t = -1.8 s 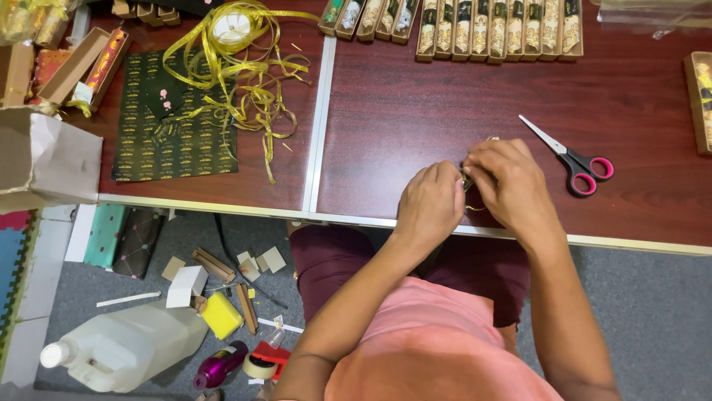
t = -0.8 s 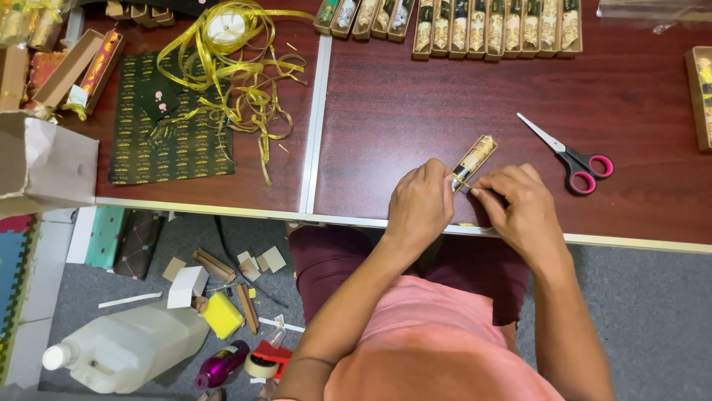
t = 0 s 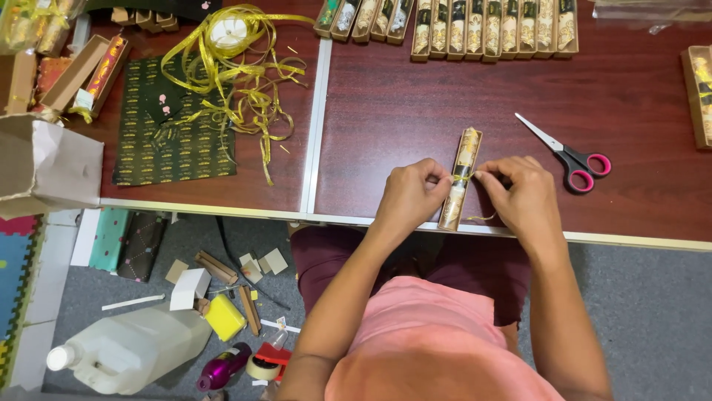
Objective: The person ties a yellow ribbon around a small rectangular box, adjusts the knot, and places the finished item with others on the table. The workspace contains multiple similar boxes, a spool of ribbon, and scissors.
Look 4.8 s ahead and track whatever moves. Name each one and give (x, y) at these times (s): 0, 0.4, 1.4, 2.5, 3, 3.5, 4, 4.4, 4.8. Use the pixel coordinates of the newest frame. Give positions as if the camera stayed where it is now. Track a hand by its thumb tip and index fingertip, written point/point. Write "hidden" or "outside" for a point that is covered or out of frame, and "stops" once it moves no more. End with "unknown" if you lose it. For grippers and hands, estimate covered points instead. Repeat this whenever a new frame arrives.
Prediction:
short piece of yellow ribbon: (462, 178) (465, 177) (461, 165) (461, 159) (462, 164) (464, 163) (473, 162) (473, 159) (468, 159)
left hand: (449, 184)/(447, 184) (449, 183)/(447, 184) (445, 176)/(451, 177) (448, 177)/(446, 179) (450, 177)/(449, 180) (447, 170)/(451, 174) (458, 169)/(454, 172) (456, 170)/(453, 174) (452, 167)/(447, 170)
right hand: (477, 175)/(479, 171) (482, 183)/(478, 172) (468, 206)/(476, 181) (459, 164)/(462, 158) (467, 157)/(467, 158) (474, 163)/(476, 167) (476, 163)/(477, 160) (477, 157)/(478, 152) (478, 153)/(476, 148)

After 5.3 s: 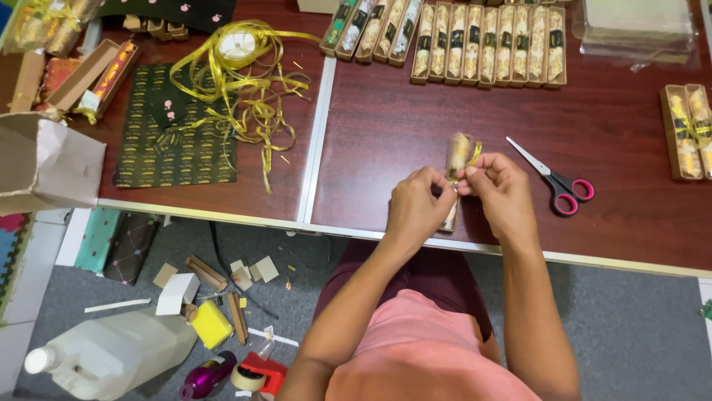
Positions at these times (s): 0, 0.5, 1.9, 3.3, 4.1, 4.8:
short piece of yellow ribbon: (463, 174) (460, 174) (473, 162) (472, 162) stops
left hand: (448, 188)/(443, 190) (445, 188)/(441, 193) (463, 192)/(453, 193) (452, 192)/(455, 187) (450, 183)/(447, 181) (452, 184)/(448, 183)

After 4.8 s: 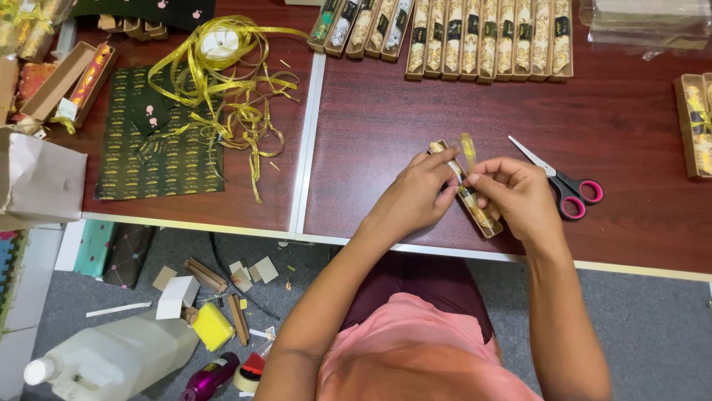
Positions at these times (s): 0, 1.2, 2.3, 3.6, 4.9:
narrow cardboard box with gold-patterned roll: (465, 189) (459, 183) (457, 181) (454, 176) (458, 172)
left hand: (452, 191)/(448, 190) (456, 176)/(444, 174) (463, 182)/(457, 181) (459, 173)/(446, 175) (459, 172)/(451, 173)
right hand: (470, 181)/(471, 173) (462, 185)/(459, 172) (467, 178)/(466, 167) (469, 172)/(466, 166) (469, 165)/(466, 156)

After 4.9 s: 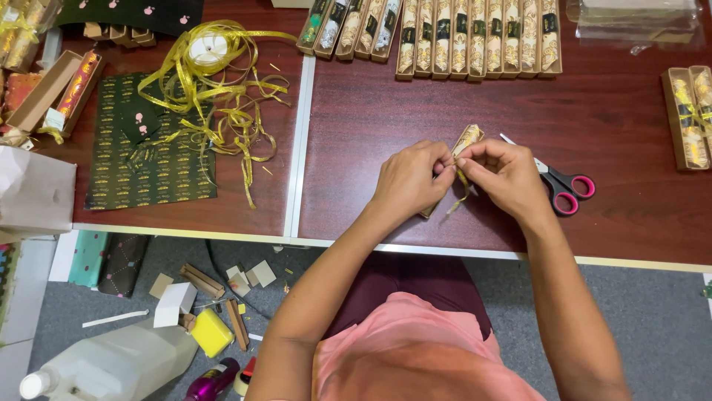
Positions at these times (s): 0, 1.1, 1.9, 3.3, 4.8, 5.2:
narrow cardboard box with gold-patterned roll: (451, 172) (448, 169) (443, 168) (439, 166) (434, 160) (432, 158)
short piece of yellow ribbon: (459, 178) (455, 165) (454, 173) (452, 168) (444, 161) (443, 160)
left hand: (452, 171)/(443, 172) (449, 168)/(442, 169) (447, 168)/(441, 167) (442, 164)/(436, 167) (437, 157)/(433, 159) (434, 158)/(429, 153)
right hand: (461, 164)/(458, 155) (458, 159)/(455, 152) (453, 159)/(452, 152) (453, 154)/(449, 150) (447, 150)/(444, 146) (447, 150)/(444, 145)

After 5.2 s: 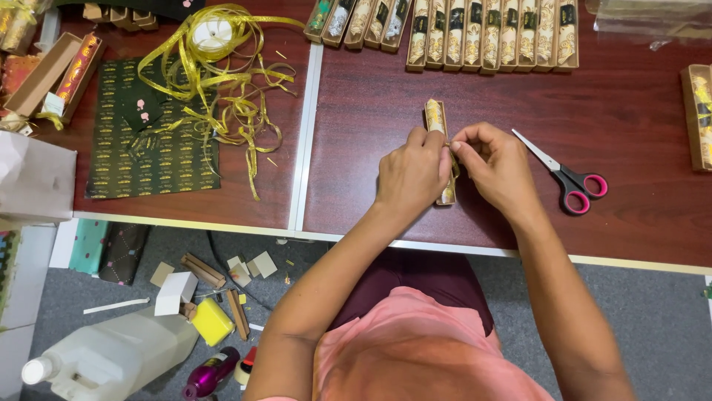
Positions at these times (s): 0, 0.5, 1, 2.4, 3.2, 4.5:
narrow cardboard box with gold-patterned roll: (441, 153) (440, 151) (438, 151) (435, 150) (433, 148) (423, 141)
short piece of yellow ribbon: (452, 155) (452, 157) (446, 148) (442, 147) (438, 143) (428, 138)
left hand: (443, 152)/(438, 147) (443, 151)/(442, 149) (435, 149)/(440, 145) (435, 150)/(441, 147) (433, 151)/(427, 147) (410, 135)/(405, 141)

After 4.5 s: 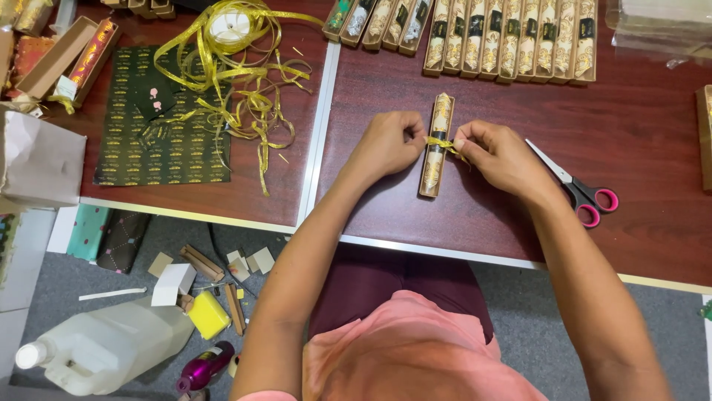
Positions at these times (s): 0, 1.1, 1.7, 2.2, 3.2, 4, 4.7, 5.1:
narrow cardboard box with gold-patterned roll: (436, 146) (439, 144) (438, 146) (441, 149) (445, 146) (457, 148) (450, 146) (447, 143)
short piece of yellow ribbon: (442, 144) (449, 143) (447, 142) (446, 142) (445, 141) (464, 137) (442, 146) (442, 149)
left hand: (424, 140)/(418, 145) (444, 145)/(447, 141) (443, 146)/(446, 142) (439, 146)/(444, 135) (431, 151)/(435, 156) (462, 133)/(459, 129) (450, 126)/(448, 128) (446, 123)/(446, 125)
right hand: (459, 146)/(456, 148) (462, 143)/(459, 148) (450, 147)/(450, 137) (454, 140)/(453, 133) (457, 131)/(462, 131) (483, 138)/(482, 133) (455, 138)/(457, 132) (451, 139)/(455, 138)

